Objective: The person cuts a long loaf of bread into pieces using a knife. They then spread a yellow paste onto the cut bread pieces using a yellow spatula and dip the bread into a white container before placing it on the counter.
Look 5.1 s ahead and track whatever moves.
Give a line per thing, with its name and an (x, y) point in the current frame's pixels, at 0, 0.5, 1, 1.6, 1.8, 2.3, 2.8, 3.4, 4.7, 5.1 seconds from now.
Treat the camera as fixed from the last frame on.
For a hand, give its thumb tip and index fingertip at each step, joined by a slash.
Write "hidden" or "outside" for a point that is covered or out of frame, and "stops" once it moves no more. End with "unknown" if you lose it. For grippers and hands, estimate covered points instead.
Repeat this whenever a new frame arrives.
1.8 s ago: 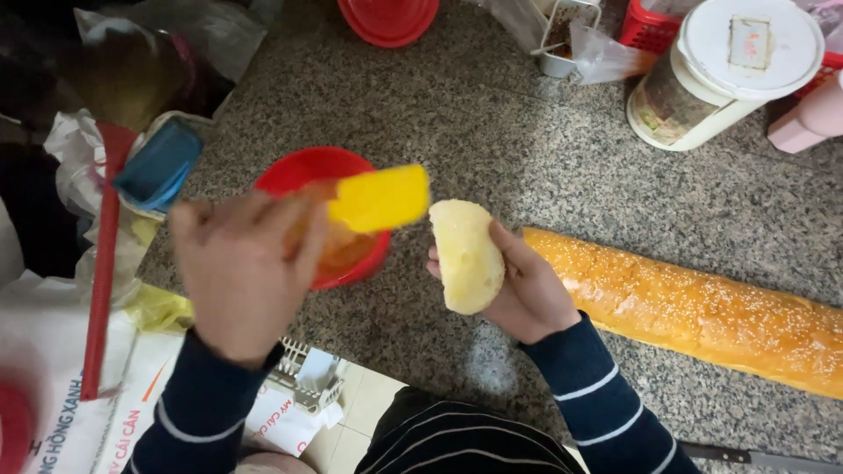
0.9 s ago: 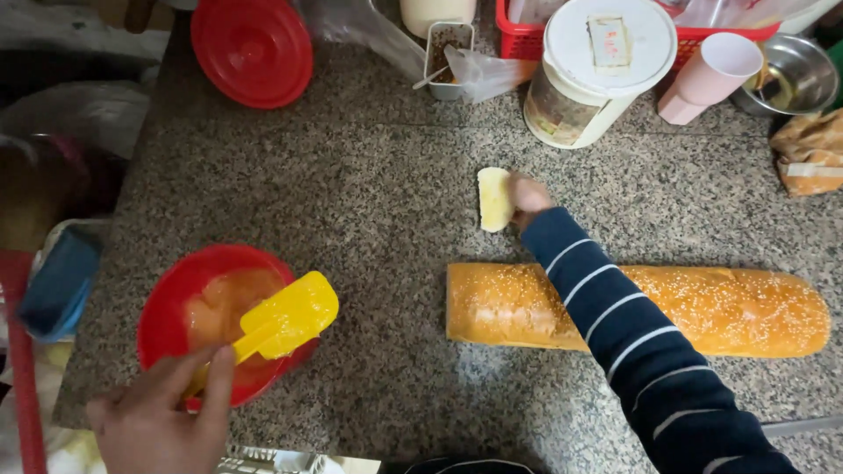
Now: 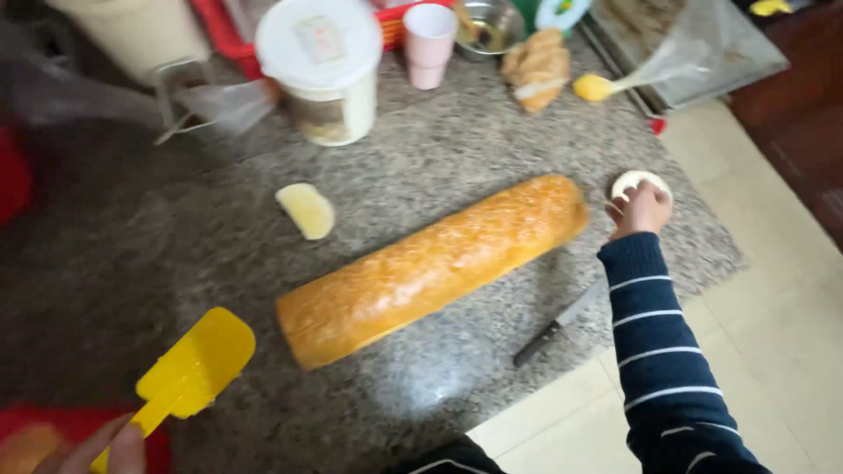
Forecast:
yellow spatula: hidden hidden (159, 403) outside outside outside outside outside outside outside
large bread slice: (640, 188) (631, 191) (623, 199) (491, 218) (318, 296) (169, 415) (165, 423) (136, 447) (193, 432) (186, 438)
right hand: (646, 181)/(646, 184) (632, 198)/(652, 218) (643, 187)/(647, 211) (505, 221)/(483, 190) (334, 268)/(302, 261) (176, 367)/(138, 387) (165, 384)/(136, 392) (136, 404)/(107, 412) (202, 387)/(165, 390) (189, 389)/(151, 400)

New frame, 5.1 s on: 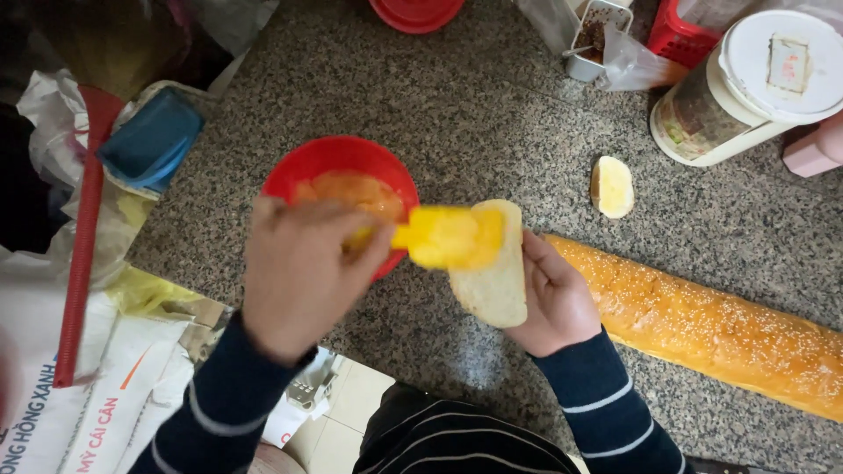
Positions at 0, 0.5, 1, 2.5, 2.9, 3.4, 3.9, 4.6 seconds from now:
yellow spatula: (432, 237) (463, 228) (380, 172) (388, 205) (406, 252) (398, 244) (433, 255) (416, 238)
large bread slice: (491, 265) (484, 276) (483, 272) (461, 225) (489, 210) (501, 216) (502, 218) (501, 225)
left hand: (395, 228)/(387, 226) (422, 221)/(398, 220) (345, 175)/(311, 187) (328, 221)/(320, 211) (354, 268)/(360, 249) (362, 238)/(344, 245) (397, 247)/(381, 254) (381, 233)/(366, 230)
right hand: (531, 238)/(489, 221) (509, 263)/(481, 235) (515, 273)/(542, 276) (494, 212)/(456, 200) (521, 200)/(483, 186) (541, 206)/(501, 185) (539, 211)/(496, 189) (538, 214)/(500, 198)

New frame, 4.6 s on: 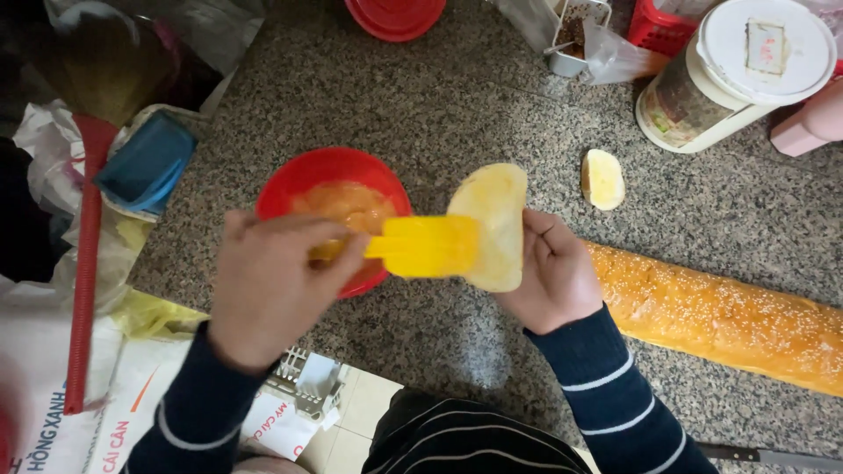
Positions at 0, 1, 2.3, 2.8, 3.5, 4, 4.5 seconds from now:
yellow spatula: (406, 246) (305, 207) (429, 248) (442, 297) (293, 192) (329, 245) (293, 234)
large bread slice: (490, 226) (496, 238) (471, 302) (469, 307) (479, 297) (492, 287) (492, 274)
left hand: (371, 243)/(357, 241) (277, 210)/(257, 223) (404, 227)/(373, 224) (416, 285)/(401, 263) (261, 189)/(249, 192) (298, 201)/(286, 209) (211, 285)/(292, 248)
right hand: (525, 214)/(487, 201) (537, 228)/(508, 211) (526, 219)/(439, 252) (520, 223)/(431, 261) (537, 235)/(457, 260) (544, 233)/(520, 249) (531, 230)/(501, 234)

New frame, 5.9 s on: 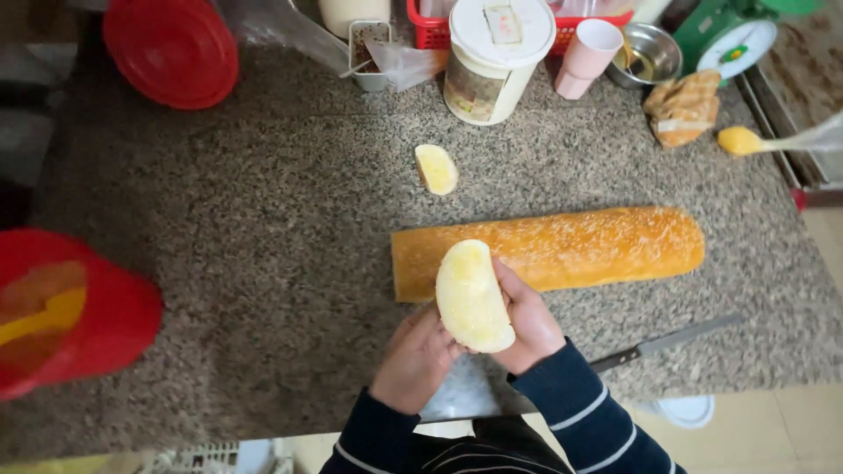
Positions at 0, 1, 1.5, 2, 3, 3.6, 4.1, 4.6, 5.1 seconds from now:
large bread slice: (472, 296) hidden hidden (537, 259) (714, 236) (678, 247) outside (813, 167) (815, 160)
white labeled tub: (493, 63) (490, 56) (626, 29) (814, 205) (784, 173) stops
white round lid: (502, 24) (502, 18) outside outside outside outside outside outside outside
right hand: (492, 260)/(461, 268) (518, 39)/(530, 69) (722, 38)/(693, 50) outside (797, 210)/(813, 169) outside outside outside outside

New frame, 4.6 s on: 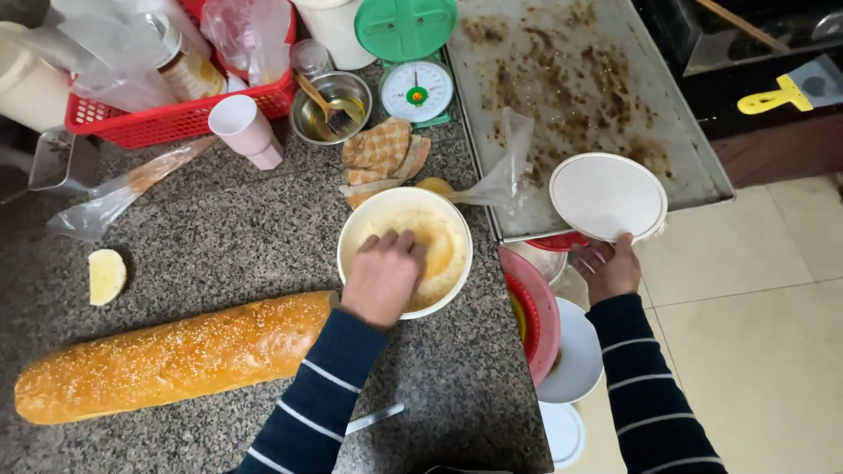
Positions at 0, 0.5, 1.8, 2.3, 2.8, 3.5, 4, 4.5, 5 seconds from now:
large bread slice: (431, 250) (426, 243) (380, 245) (368, 241) (372, 256) (326, 273) (290, 307) (354, 307) (380, 331)
white labeled tub: (404, 254) (404, 254) (404, 254) (404, 254) (404, 254) (411, 254) (395, 199) (399, 179) (399, 179)
left hand: (421, 271)/(415, 262) (413, 263)/(409, 255) (360, 262)/(362, 253) (354, 256)/(355, 249) (347, 271)/(352, 264) (306, 301)/(308, 276) (273, 337)/(271, 316) (330, 335)/(335, 314) (365, 355)/(363, 344)
right hand: (629, 235)/(602, 235) (651, 280)/(633, 278) (465, 243)/(461, 225) (434, 277)/(438, 256) (393, 281)/(393, 282) (452, 288)/(467, 280) (435, 209)/(442, 212) (391, 320)/(409, 267) (372, 376)/(388, 311)

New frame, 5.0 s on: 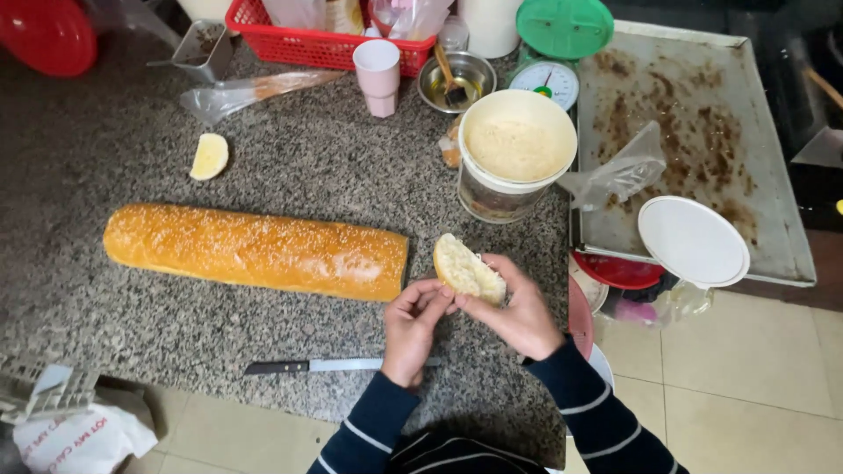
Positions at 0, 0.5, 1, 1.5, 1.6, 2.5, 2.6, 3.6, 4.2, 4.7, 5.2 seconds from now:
large bread slice: (468, 271) (462, 342) (448, 358) (341, 366) (329, 365) (344, 345) (346, 343) (269, 348) (361, 317) (376, 295) hidden
torn bread piece: hidden hidden hidden hidden hidden hidden hidden (359, 261) (328, 292) outside hidden
left hand: (451, 286)/(449, 277) (466, 322)/(453, 284) (453, 335)/(447, 299) (418, 337)/(423, 321) (415, 335)/(420, 322) (411, 320)/(417, 293) (410, 325)/(415, 291) (376, 279)/(359, 255) (328, 321)/(309, 278) outside/(208, 450) unknown
right hand: (451, 306)/(475, 259) (461, 323)/(462, 292) (459, 339)/(459, 309) (423, 341)/(424, 324) (421, 336)/(424, 324) (428, 326)/(419, 327) (428, 321)/(423, 324) (447, 304)/(459, 301) (482, 291)/(496, 276) (476, 274)/(493, 252) (478, 260)/(497, 230)

